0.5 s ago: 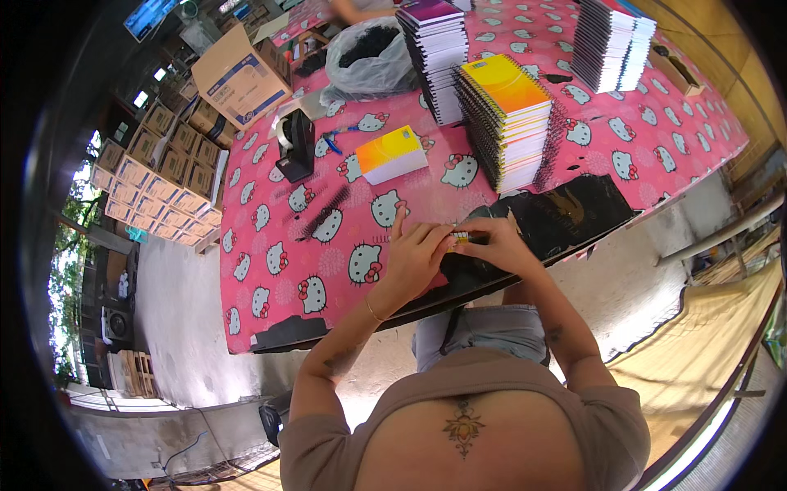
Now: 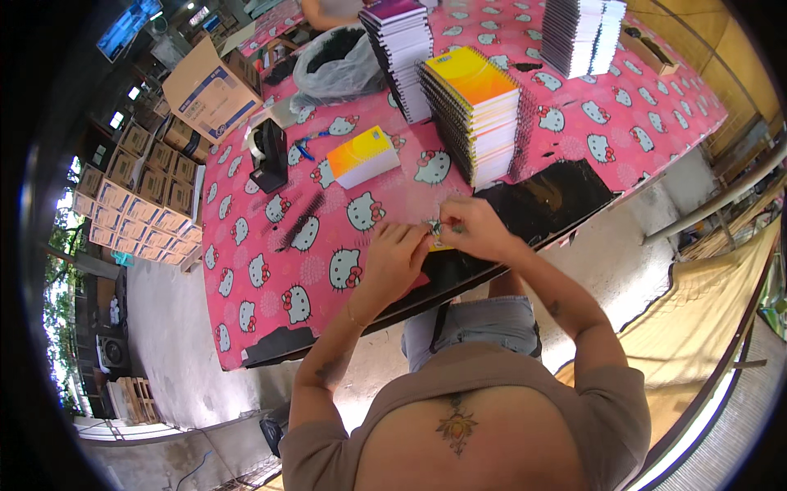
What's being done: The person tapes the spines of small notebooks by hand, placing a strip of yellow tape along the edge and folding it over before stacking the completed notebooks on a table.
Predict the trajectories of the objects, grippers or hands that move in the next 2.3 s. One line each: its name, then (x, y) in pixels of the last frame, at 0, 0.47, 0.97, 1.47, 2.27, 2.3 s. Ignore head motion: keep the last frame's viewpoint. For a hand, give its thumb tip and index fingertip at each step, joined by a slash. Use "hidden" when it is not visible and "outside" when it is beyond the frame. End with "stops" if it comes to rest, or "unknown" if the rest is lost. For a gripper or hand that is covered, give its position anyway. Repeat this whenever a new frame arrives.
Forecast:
yellow-orange spiral-bound notebook: (435, 239) (436, 75) (473, 73) stops
yellow-orange unbound notebook: (360, 151) (360, 151) (360, 151) (358, 150) (424, 235) (425, 234)
left hand: (427, 242)/(427, 231) (401, 112)/(410, 91) (437, 101)/(445, 84) (357, 173)/(359, 160) (406, 244)/(402, 222) (407, 244)/(403, 223)
right hand: (442, 233)/(449, 224) (511, 122)/(522, 97) (516, 100)/(520, 78) (476, 220)/(471, 210) (431, 235)/(432, 216) (432, 235)/(433, 217)

